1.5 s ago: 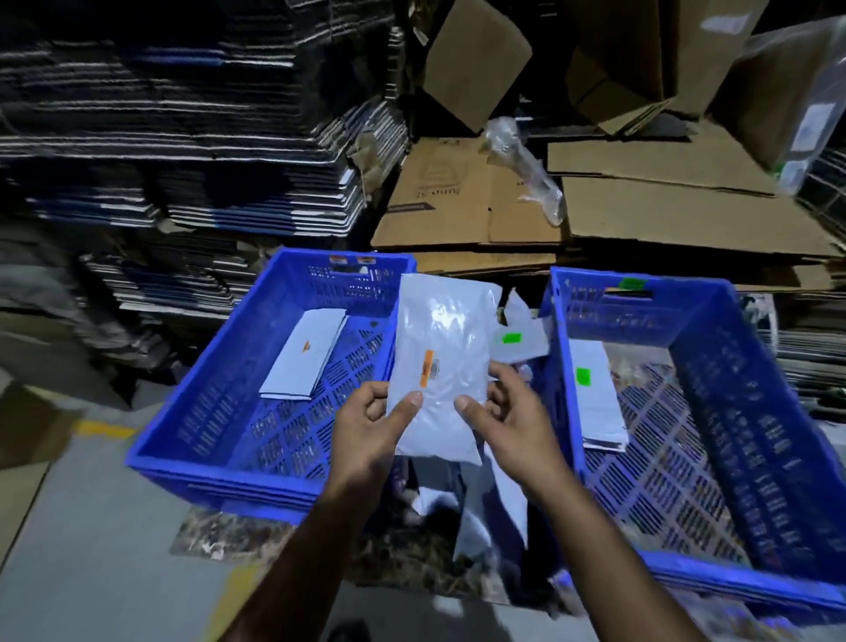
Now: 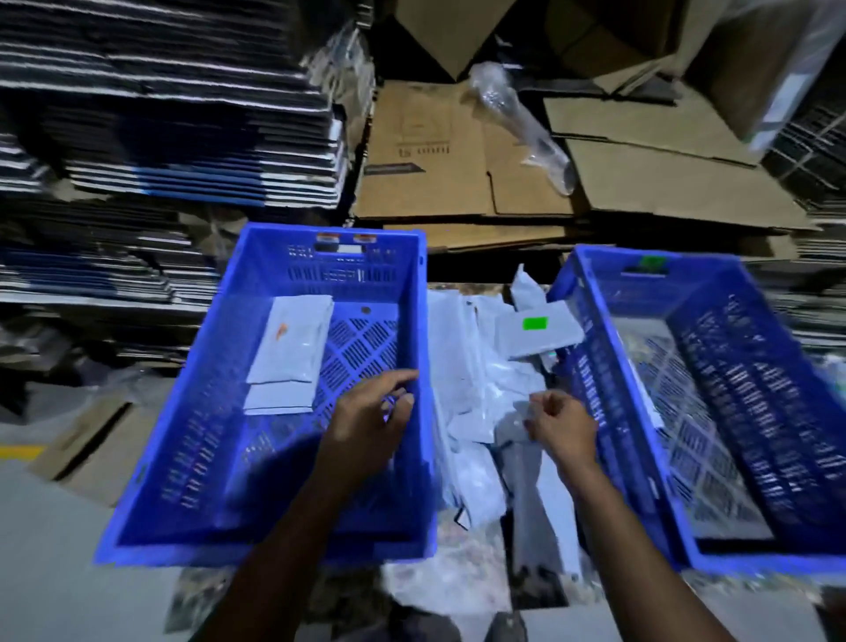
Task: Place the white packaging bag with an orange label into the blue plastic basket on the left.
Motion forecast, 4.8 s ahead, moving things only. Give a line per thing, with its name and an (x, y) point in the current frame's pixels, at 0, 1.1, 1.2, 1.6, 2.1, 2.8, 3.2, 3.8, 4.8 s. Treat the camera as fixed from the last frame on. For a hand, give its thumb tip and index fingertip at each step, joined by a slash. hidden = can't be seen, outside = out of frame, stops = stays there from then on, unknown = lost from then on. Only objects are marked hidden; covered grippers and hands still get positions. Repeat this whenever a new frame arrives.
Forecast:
white bag with green label: (513, 394) (498, 369) (497, 388) (534, 389) (581, 363) (598, 349) (707, 353) (603, 365) (642, 373)
white bag with orange label and black strip: (545, 510) (545, 510) (545, 510) (545, 510) (545, 510) (545, 510) (545, 510) (545, 510) (549, 463)
left hand: (408, 398)/(416, 379) (517, 344)/(507, 340) (503, 356)/(513, 344) (541, 365)/(543, 346) (528, 394)/(544, 379) (609, 374)/(605, 345) (650, 393)/(635, 361) (637, 421)/(636, 395) (485, 422)/(495, 400)
right hand: (531, 401)/(530, 413) (562, 484)/(539, 457) (621, 430)/(595, 413) (585, 402)/(591, 375) (673, 386)/(671, 350) (675, 450)/(689, 418) (760, 423)/(787, 392) (645, 384)/(636, 377) (544, 490)/(555, 477)

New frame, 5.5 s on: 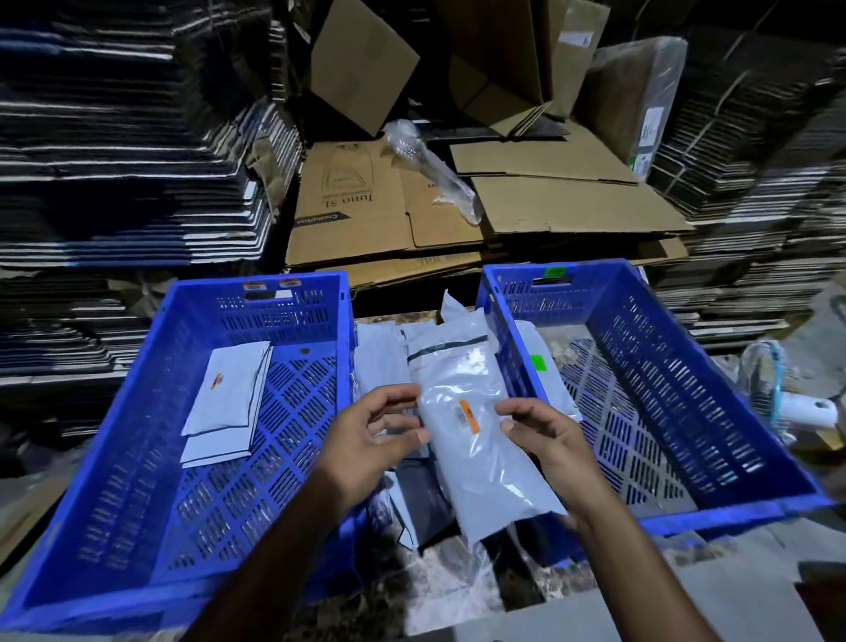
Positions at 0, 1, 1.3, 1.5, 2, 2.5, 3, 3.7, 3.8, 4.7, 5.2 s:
white bag with orange label and black strip: (476, 426) (450, 407) (451, 406) (453, 407) (452, 400) (250, 377) (220, 387) (228, 388) stops
crumpled white bag with orange label: (416, 503) (416, 503) (416, 503) (416, 503) (416, 503) (416, 503) (416, 503) (416, 503) (419, 495) (445, 386) (430, 373)
left hand: (422, 437)/(418, 395) (423, 428)/(409, 386) (423, 428)/(408, 385) (428, 430)/(410, 385) (420, 419)/(405, 374) (202, 438)/(172, 395) (155, 457)/(130, 412) (393, 422)/(381, 391) (388, 427)/(379, 395) (422, 415)/(411, 382) (435, 408)/(421, 369)
right hand: (502, 425)/(494, 412) (479, 436)/(491, 392) (485, 440)/(485, 395) (488, 437)/(484, 396) (483, 438)/(476, 395) (268, 397)/(267, 366) (246, 391)/(250, 363) (459, 468)/(452, 469) (435, 490)/(440, 484) (473, 424)/(476, 425) (457, 411)/(461, 396)

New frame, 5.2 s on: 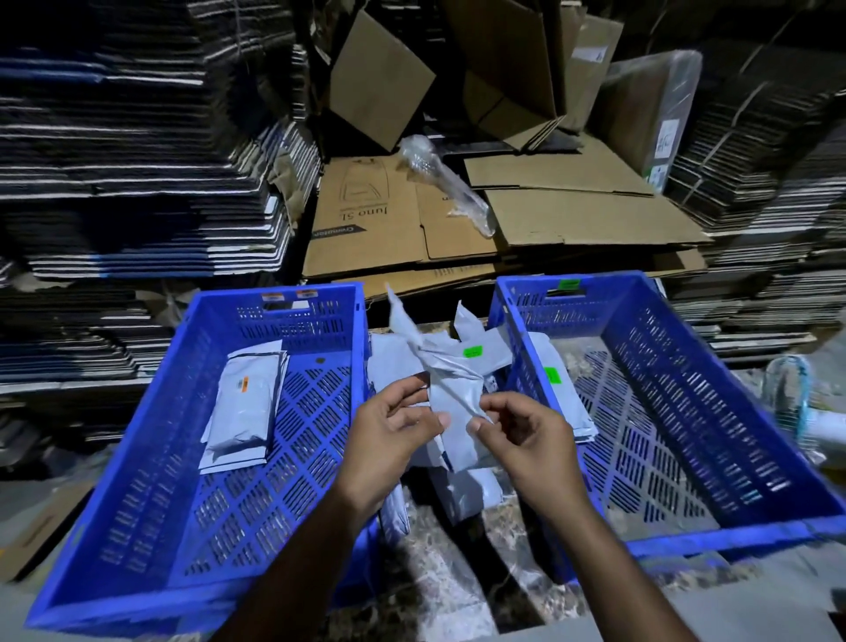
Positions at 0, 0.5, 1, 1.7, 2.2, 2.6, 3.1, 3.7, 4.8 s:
crumpled white bag with orange label: (444, 384) (434, 387) (461, 393) (396, 388) (254, 388) (226, 386) stops
white bag with orange label: (469, 492) (469, 492) (469, 492) (469, 492) (469, 492) (469, 492) (469, 492) (454, 489) (450, 412)
left hand: (448, 419)/(435, 380) (445, 417)/(443, 392) (453, 439)/(438, 388) (387, 445)/(363, 382) (184, 480)/(163, 433) (153, 466)/(142, 424) (304, 432)/(300, 399) (379, 446)/(373, 411) (429, 420)/(423, 411)
right hand: (470, 422)/(474, 407) (473, 420)/(482, 395) (475, 426)/(479, 405) (419, 439)/(425, 374) (263, 411)/(267, 375) (253, 392)/(263, 371) (409, 409)/(403, 397) (461, 505)/(475, 480) (466, 411)/(463, 388)

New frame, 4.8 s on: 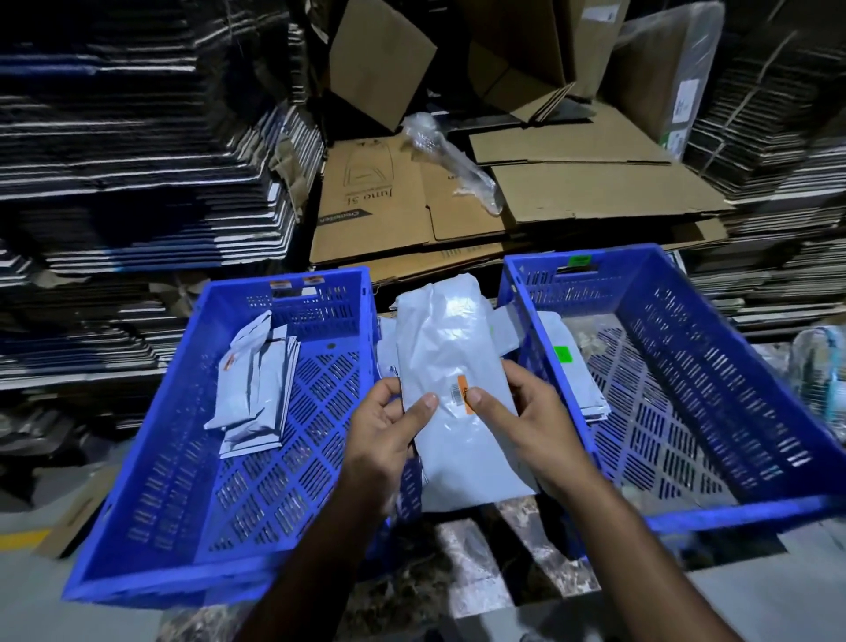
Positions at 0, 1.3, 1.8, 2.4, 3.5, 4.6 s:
white bag with orange label: (456, 393) (432, 366) (350, 372) (316, 376) (314, 383) (314, 383)
white bag with orange label and black strip: hidden hidden hidden hidden (410, 420) (467, 357)
left hand: (433, 402)/(427, 392) (394, 399)/(398, 397) (302, 428)/(300, 413) (201, 430)/(205, 404) (373, 421)/(375, 403) (433, 386)/(449, 370)
right hand: (470, 391)/(467, 369) (461, 393)/(493, 323) (371, 394)/(376, 359) (316, 360)/(324, 338) (425, 452)/(435, 453) (482, 379)/(485, 360)

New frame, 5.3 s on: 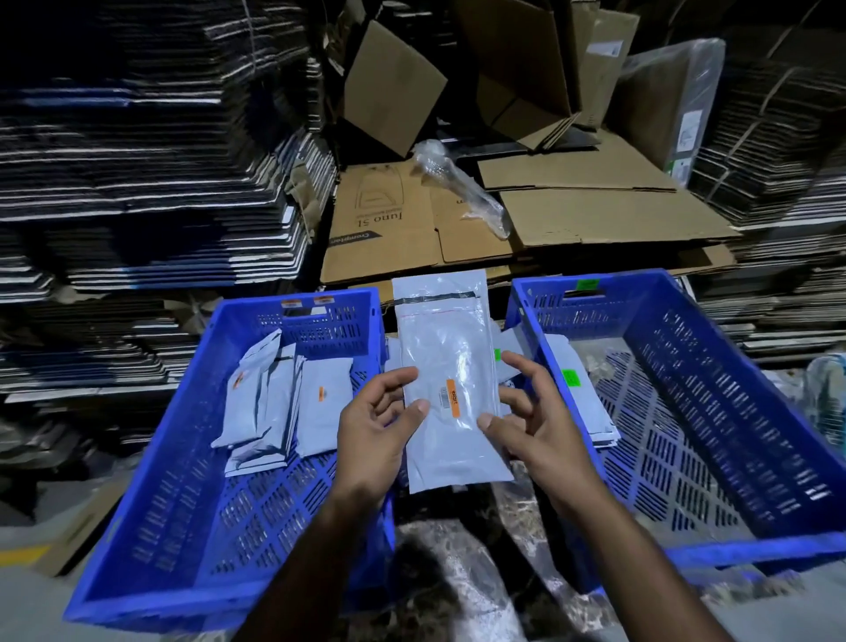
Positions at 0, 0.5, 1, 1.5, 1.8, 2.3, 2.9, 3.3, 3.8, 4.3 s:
white bag with orange label and black strip: (451, 381) (351, 388) (312, 391) (323, 395) stops
white bag with orange label: (482, 425) (482, 425) (482, 425) (479, 426) (477, 426) (477, 410) (469, 392) (443, 390) (455, 394) (453, 383)
left hand: (427, 405)/(421, 375) (293, 428)/(288, 407) (219, 468)/(224, 440) (310, 433)/(309, 408) (364, 430)/(366, 409) (381, 421)/(378, 401) (427, 413)/(424, 379) (416, 420)/(414, 374) (419, 433)/(411, 377) (416, 424)/(402, 369)
right hand: (480, 416)/(500, 361) (364, 420)/(368, 376) (310, 400)/(318, 372) (405, 397)/(394, 393) (471, 443)/(490, 437) (502, 387)/(503, 388) (525, 427)/(506, 415) (485, 420)/(483, 390) (489, 433)/(491, 372) (488, 426)/(490, 364)

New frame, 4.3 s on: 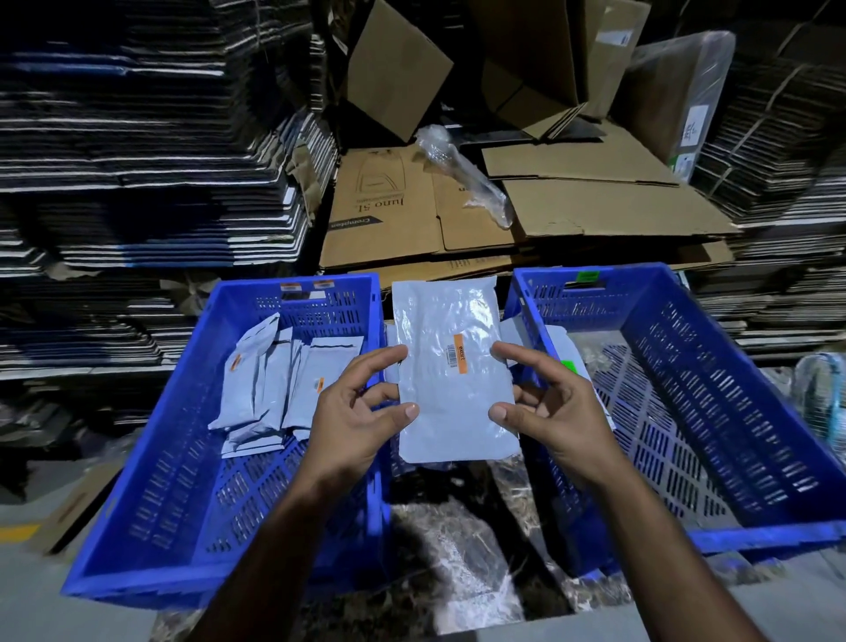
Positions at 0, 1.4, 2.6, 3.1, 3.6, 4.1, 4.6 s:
white bag with orange label: (453, 369) (321, 371) stops
white bag with orange label: (399, 368) (399, 368) (448, 374) (463, 367) (473, 396) (471, 376) (396, 374)
left hand: (419, 408)/(406, 353) (307, 432)/(293, 390) (403, 411)/(397, 383) (436, 391)/(427, 349) (433, 384)/(434, 353) (440, 408)/(433, 362) (371, 403)/(359, 360)
right hand: (491, 411)/(495, 350) (404, 380)/(399, 368) (487, 413)/(471, 401) (494, 386)/(487, 362) (523, 388)/(506, 373) (506, 403)/(508, 364) (428, 421)/(433, 369)

